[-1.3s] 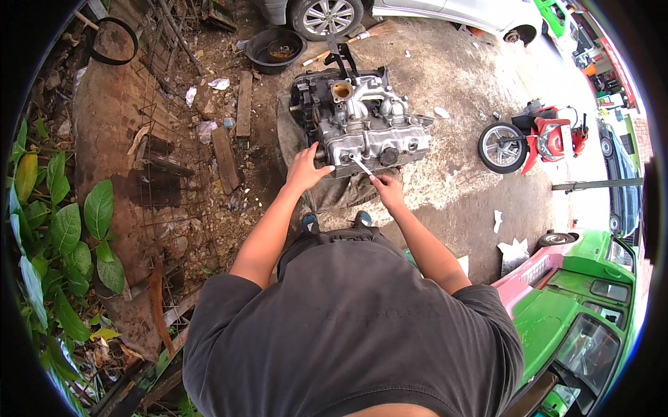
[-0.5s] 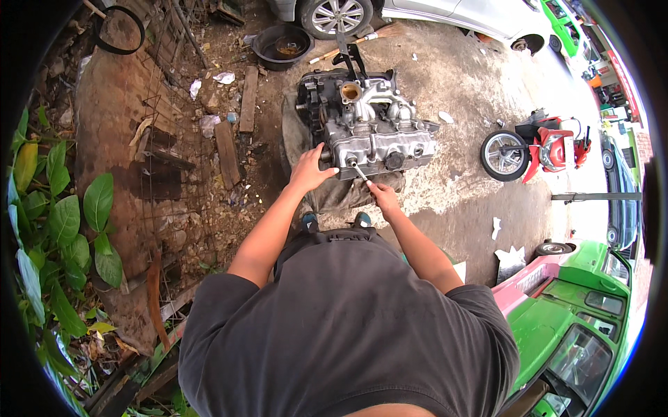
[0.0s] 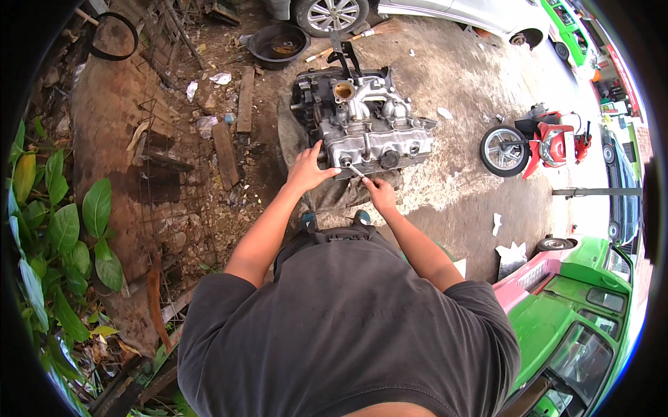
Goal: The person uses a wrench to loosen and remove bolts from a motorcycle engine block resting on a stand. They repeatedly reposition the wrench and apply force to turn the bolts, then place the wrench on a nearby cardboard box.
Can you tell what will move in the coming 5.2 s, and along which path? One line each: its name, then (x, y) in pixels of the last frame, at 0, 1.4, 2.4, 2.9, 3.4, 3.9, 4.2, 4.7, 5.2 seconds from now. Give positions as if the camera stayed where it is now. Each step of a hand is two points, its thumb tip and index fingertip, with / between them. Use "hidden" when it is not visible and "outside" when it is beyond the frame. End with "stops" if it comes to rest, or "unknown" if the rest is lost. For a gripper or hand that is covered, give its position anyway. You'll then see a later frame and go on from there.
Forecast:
silver metal wrench: (361, 175) (359, 160) (354, 169) (356, 166) (353, 149) (367, 158) (357, 168) (357, 168) (358, 158)
right hand: (363, 179)/(369, 185) (369, 159)/(375, 159) (354, 172)/(359, 179) (352, 170)/(367, 173) (355, 155)/(362, 145) (373, 162)/(375, 160) (361, 173)/(363, 170) (360, 172)/(363, 171) (365, 157)/(376, 151)

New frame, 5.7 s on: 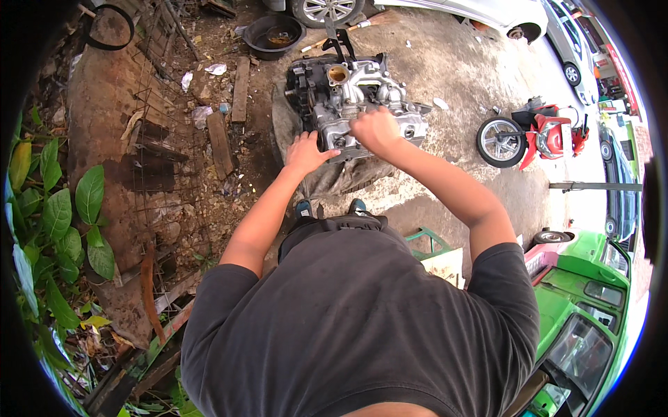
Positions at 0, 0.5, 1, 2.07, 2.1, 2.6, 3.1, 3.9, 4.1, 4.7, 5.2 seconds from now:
silver metal wrench: (354, 130) (351, 152) (348, 156) (352, 138) (350, 139) (364, 138) (351, 158) (348, 156) (347, 155) (354, 144) (359, 133)
right hand: (357, 132)/(361, 131) (355, 156)/(358, 158) (349, 159)/(350, 162) (356, 140)/(367, 128) (356, 140)/(365, 128) (370, 144)/(381, 145) (353, 160)/(359, 169) (349, 160)/(357, 164) (348, 158)/(354, 165) (363, 146)/(376, 137) (366, 137)/(377, 136)

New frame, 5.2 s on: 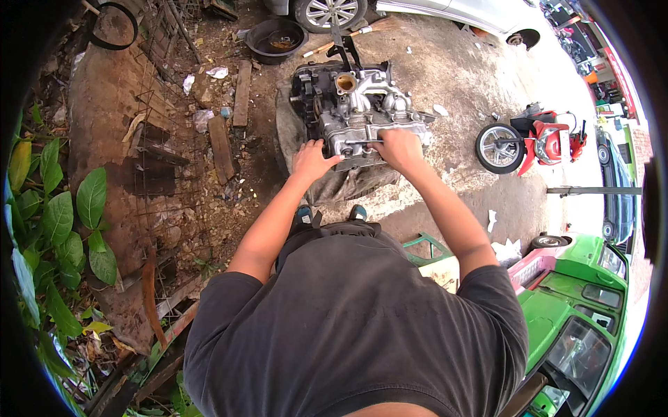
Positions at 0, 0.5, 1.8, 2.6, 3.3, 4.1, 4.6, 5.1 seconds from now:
silver metal wrench: (365, 142) (356, 162) (361, 151) (364, 161) (358, 164) (356, 147) (370, 158) (357, 166)
right hand: (373, 146)/(383, 145) (359, 166)/(366, 175) (374, 148)/(381, 141) (369, 167)/(376, 166) (361, 167)/(371, 171) (369, 139)/(372, 137) (375, 163)/(380, 172) (362, 169)/(367, 177)

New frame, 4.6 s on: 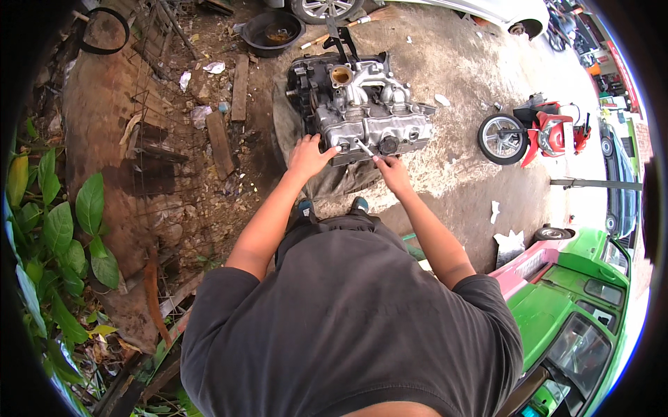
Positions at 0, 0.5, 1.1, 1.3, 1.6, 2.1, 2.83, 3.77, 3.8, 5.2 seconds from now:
silver metal wrench: (368, 152) (356, 160) (358, 156) (359, 156) (360, 145) (372, 144) (354, 160) (356, 146) (355, 146) (359, 155)
right hand: (374, 157)/(379, 166) (361, 163)/(366, 171) (361, 160)/(373, 168) (364, 160)/(376, 163) (372, 140)/(381, 138) (378, 151)/(385, 152) (358, 164)/(362, 168) (362, 144)/(374, 134) (360, 144)/(372, 133) (364, 159)/(378, 158)

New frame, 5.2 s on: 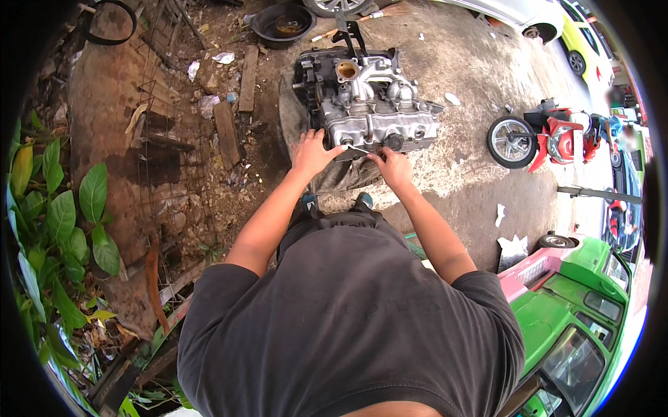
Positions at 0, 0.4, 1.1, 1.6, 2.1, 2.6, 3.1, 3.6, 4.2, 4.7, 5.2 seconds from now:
silver metal wrench: (363, 151) (360, 139) (369, 144) (363, 155) (360, 157) (358, 156) (361, 152) (361, 142) (359, 132) (364, 127) (356, 134)
right hand: (368, 156)/(383, 156) (371, 136)/(384, 130) (375, 149)/(385, 151) (365, 160)/(373, 167) (361, 161)/(368, 168) (361, 161)/(366, 169) (365, 156)/(373, 162) (377, 138)/(381, 136) (354, 144)/(364, 150) (353, 140)/(362, 152) (352, 148)/(364, 148)

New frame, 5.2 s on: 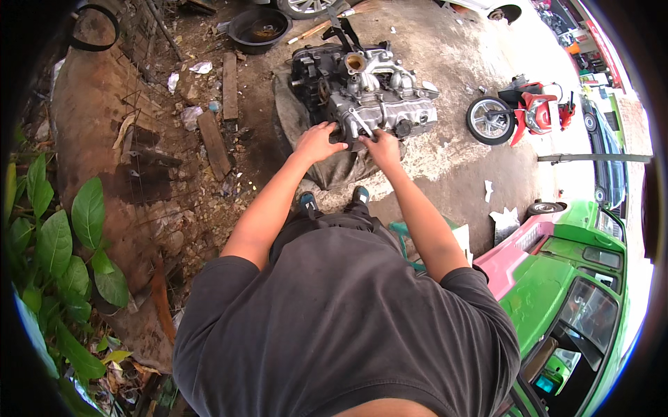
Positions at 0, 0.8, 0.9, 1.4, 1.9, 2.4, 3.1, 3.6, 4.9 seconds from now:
silver metal wrench: (363, 124) (375, 136) (374, 136) (370, 138) (383, 117) (383, 122) (370, 152) (369, 146) (385, 140)
left hand: (346, 146)/(330, 122) (360, 139)/(326, 123) (359, 139)/(325, 123) (357, 140)/(325, 124) (357, 141)/(324, 124) (356, 142)/(327, 124) (359, 140)/(328, 125) (357, 141)/(324, 123) (353, 138)/(326, 124)
right hand: (361, 138)/(372, 137) (382, 138)/(389, 141) (382, 138)/(390, 141) (378, 140)/(387, 141) (401, 104)/(400, 101) (412, 121)/(410, 118) (378, 160)/(375, 164) (381, 153)/(385, 157) (399, 152)/(396, 147)

